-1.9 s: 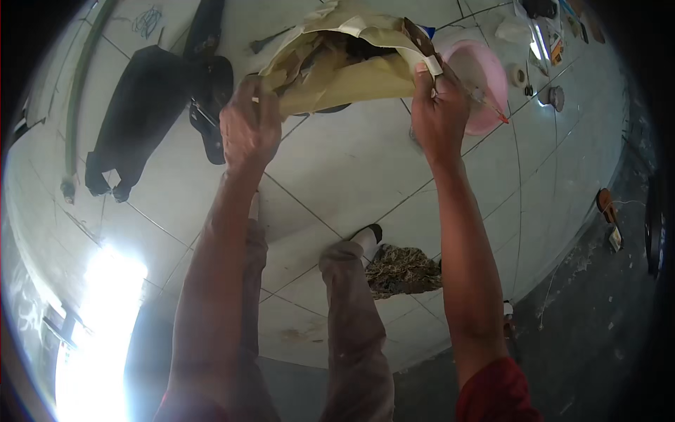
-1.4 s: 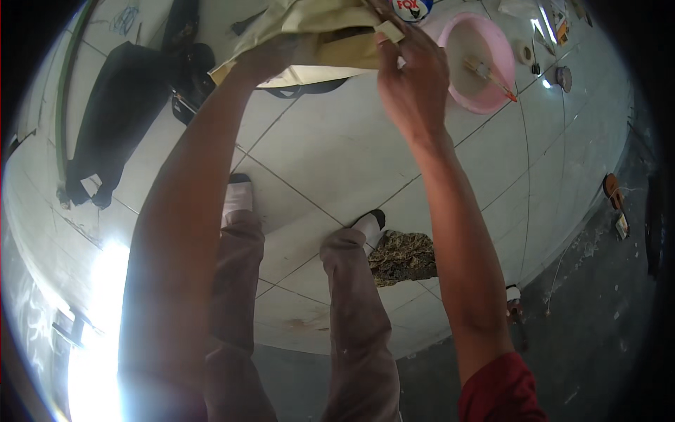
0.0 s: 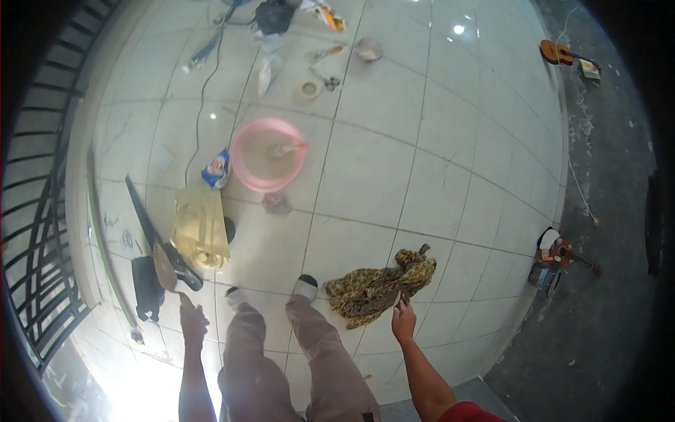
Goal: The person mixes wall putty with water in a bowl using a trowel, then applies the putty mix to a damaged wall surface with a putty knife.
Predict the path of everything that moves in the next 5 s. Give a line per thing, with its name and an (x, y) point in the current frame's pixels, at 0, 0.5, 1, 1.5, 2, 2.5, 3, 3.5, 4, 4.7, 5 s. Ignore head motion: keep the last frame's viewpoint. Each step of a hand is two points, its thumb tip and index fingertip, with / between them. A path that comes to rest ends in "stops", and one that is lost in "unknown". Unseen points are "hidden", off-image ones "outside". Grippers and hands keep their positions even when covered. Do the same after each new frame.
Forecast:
pointed trowel with wooden handle: (172, 285) (256, 201) (334, 98) (342, 118) (311, 191) (309, 242) hidden hidden hidden outside hidden
rusty wide scraper with pink grip: (401, 300) (403, 197) (399, 97) (363, 116) (324, 180) (330, 223) (315, 253) hidden hidden outside outside
pink plastic basin: (268, 155) (268, 155) (268, 155) (268, 155) (268, 155) (268, 157) (364, 46) outside outside outside outside
paintbrush with orange-tipped handle: (287, 149) (287, 149) (287, 149) (287, 149) (287, 149) (288, 156) (384, 53) outside outside outside outside
left hand: (199, 306)/(195, 307) (285, 225)/(279, 233) (358, 112)/(355, 113) (366, 116)/(361, 123) (330, 178)/(324, 189) (337, 223)/(331, 232) (300, 229)/(297, 229) (380, 111)/(360, 110) outside outside outside
right hand: (395, 310)/(402, 302) (403, 205)/(404, 196) (409, 100)/(409, 87) (389, 95)/(387, 98) (357, 108)/(360, 113) (287, 160)/(285, 158) (394, 66)/(390, 69) (498, 11)/(493, 13) (530, 9)/(526, 10) outside outside

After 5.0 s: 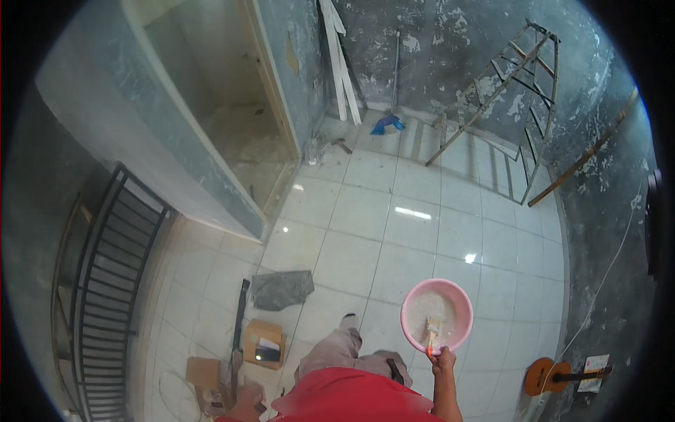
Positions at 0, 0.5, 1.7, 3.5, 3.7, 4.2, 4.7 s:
pointed trowel with wooden handle: (233, 385) (300, 210) (342, 184) outside outside outside outside
rusty wide scraper with pink grip: (251, 397) (318, 218) (366, 183) outside outside outside outside
pink plastic basin: (437, 315) (415, 190) (379, 153) stops
paintbrush with orange-tipped handle: (431, 334) (415, 206) (377, 160) stops
left hand: (259, 376)/(263, 382) (317, 225)/(314, 223) (365, 181)/(365, 185) outside outside outside outside
right hand: (444, 345)/(443, 341) (426, 230)/(425, 231) (396, 181)/(398, 184) (292, 302)/(292, 297) (246, 381)/(245, 377) outside outside

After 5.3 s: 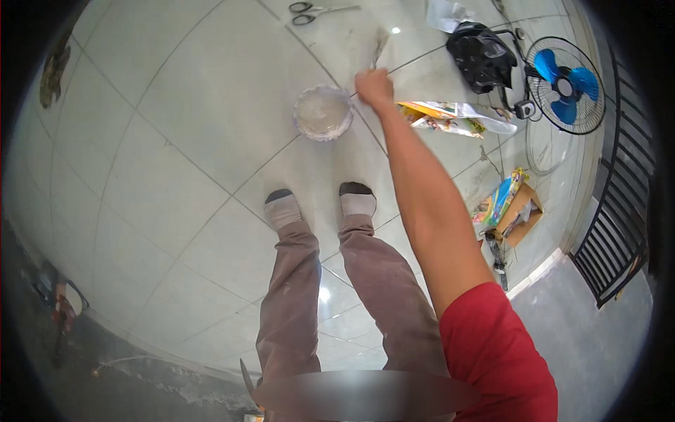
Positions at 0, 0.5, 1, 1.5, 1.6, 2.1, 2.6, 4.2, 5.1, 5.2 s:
pointed trowel with wooden handle: (249, 382) (210, 367) (119, 335) (368, 362) (444, 369) (499, 348) (490, 373) (494, 340) stops
rusty wide scraper with pink grip: hidden hidden (146, 361) (309, 368) (385, 379) (483, 352) (479, 376) (488, 342) stops
putty knife with orange handle: (378, 55) (362, 95) (454, 329) (409, 402) (397, 408) (375, 417) (399, 399) (468, 333) (454, 331) (450, 335)
small purple-rimmed bowl of putty: (323, 113) (328, 113) (430, 343) (406, 406) (396, 410) (385, 411) (410, 393) (470, 332) stops
left hand: (268, 388)/(262, 386) (228, 381)/(222, 378) (149, 368)/(142, 358) (320, 376)/(295, 363) (394, 383)/(378, 376) (484, 355)/(486, 348) (479, 378)/(482, 373) (491, 343)/(491, 341) (494, 337)/(493, 334) (491, 338)/(489, 335)
right hand: (369, 77)/(383, 74) (337, 120)/(349, 123) (412, 323)/(415, 323) (388, 392)/(389, 390) (379, 398)/(379, 396) (370, 406)/(368, 407) (399, 389)/(396, 389) (464, 331)/(462, 331) (449, 332)/(448, 333) (446, 334)/(446, 335)

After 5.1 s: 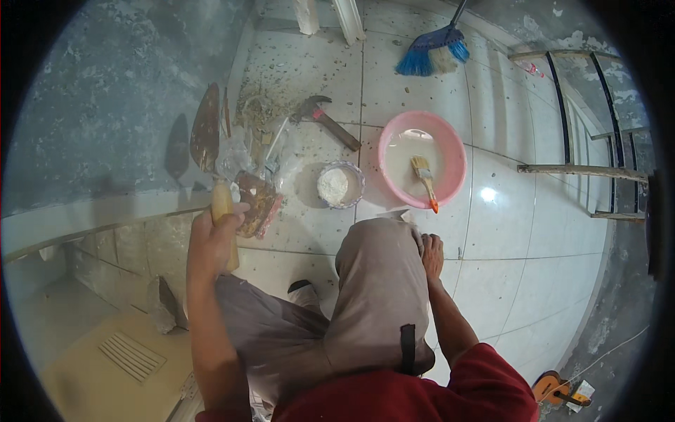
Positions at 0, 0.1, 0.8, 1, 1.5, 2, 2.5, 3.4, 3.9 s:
pointed trowel with wooden handle: (214, 169) (237, 147) (313, 93) (311, 79) (256, 138) (259, 148) (260, 149) (261, 147) (307, 139)
rusty wide scraper with pink grip: (256, 205) (277, 190) (333, 136) (331, 119) (282, 169) (279, 181) (279, 179) (288, 175) (342, 183)
pink plastic basin: (422, 159) (422, 159) (422, 159) (425, 161) (420, 156) (398, 154) (399, 154) (433, 154) (437, 151)
paintbrush with orange-tipped handle: (426, 180) (426, 180) (426, 180) (429, 182) (425, 179) (404, 183) (397, 183) (418, 176) (423, 179)
putty knife with orange handle: (406, 218) (424, 228) (423, 234) stops
left hand: (237, 217)/(242, 208) (257, 202)/(264, 195) (322, 134)/(314, 141) (320, 116)/(315, 121) (267, 177)/(273, 173) (272, 183)/(266, 183) (271, 182)/(262, 179) (272, 178)/(277, 175) (325, 181)/(330, 178)
right hand: (417, 245)/(423, 234) (427, 247)/(432, 237) (466, 201)/(469, 200) (457, 189)/(451, 193) (453, 188)/(452, 180) (439, 182)/(436, 172) (439, 181)/(439, 171) (458, 185)/(456, 178) (488, 183)/(490, 177)

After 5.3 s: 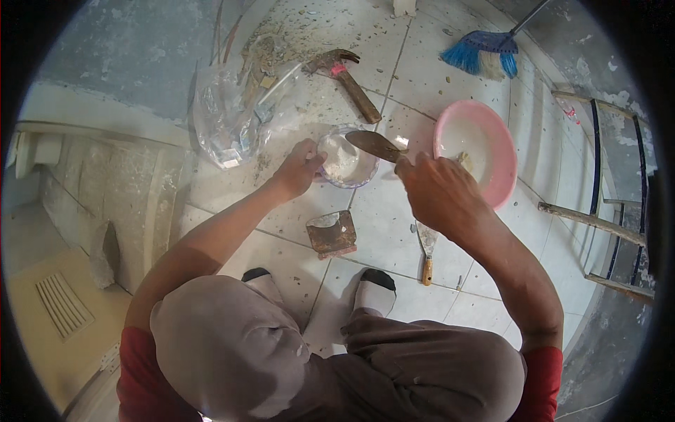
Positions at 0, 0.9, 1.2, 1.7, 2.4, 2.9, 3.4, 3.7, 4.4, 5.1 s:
pointed trowel with wooden handle: (392, 154) (384, 127) (388, 149) (391, 148) (390, 138) (392, 139) (397, 143) (401, 158) (398, 172) (382, 156)
small purple-rimmed bowl of putty: (348, 156) (347, 137) (348, 133) (351, 131) (353, 131) (356, 134) (351, 141) (346, 148) (344, 153) (351, 162)
left hand: (325, 155)/(317, 159) (325, 133)/(321, 139) (329, 131)/(322, 139) (329, 130)/(327, 135) (333, 130)/(328, 138) (336, 132)/(331, 138) (330, 139)/(331, 130) (327, 147)/(328, 128) (312, 142)/(313, 145) (327, 157)/(325, 160)
right hand: (422, 179)/(421, 176) (428, 156)/(430, 156) (428, 176)/(432, 177) (439, 173)/(425, 161) (436, 162)/(437, 162) (445, 154)/(425, 139) (451, 166)/(430, 154) (449, 185)/(431, 167) (424, 195)/(432, 196) (406, 197)/(410, 197)

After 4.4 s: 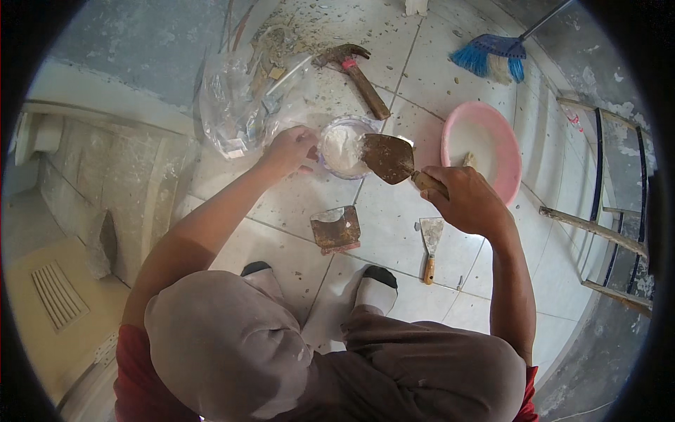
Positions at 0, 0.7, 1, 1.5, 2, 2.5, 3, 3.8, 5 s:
pointed trowel with wooden handle: (404, 169) (389, 152) (401, 166) (398, 155) (390, 166) (390, 163) (394, 165) (390, 173) (400, 152)
small purple-rimmed bowl of putty: (349, 148) (356, 157) (361, 160) (360, 153) (361, 153) (363, 153) (365, 152) (366, 152) (359, 148)
left hand: (316, 135)/(317, 140) (332, 152)/(328, 155) (339, 155)/(333, 155) (339, 149)/(334, 152) (339, 151)/(334, 153) (341, 153)/(337, 153) (345, 153)/(339, 155) (346, 152)/(340, 155) (327, 146)/(313, 155)
right hand: (429, 193)/(436, 194) (411, 193)/(416, 194) (441, 192)/(442, 198) (432, 182)/(431, 180) (428, 195)/(418, 183) (434, 195)/(421, 186) (431, 198)/(425, 191) (434, 197)/(430, 195) (441, 162)/(443, 160)

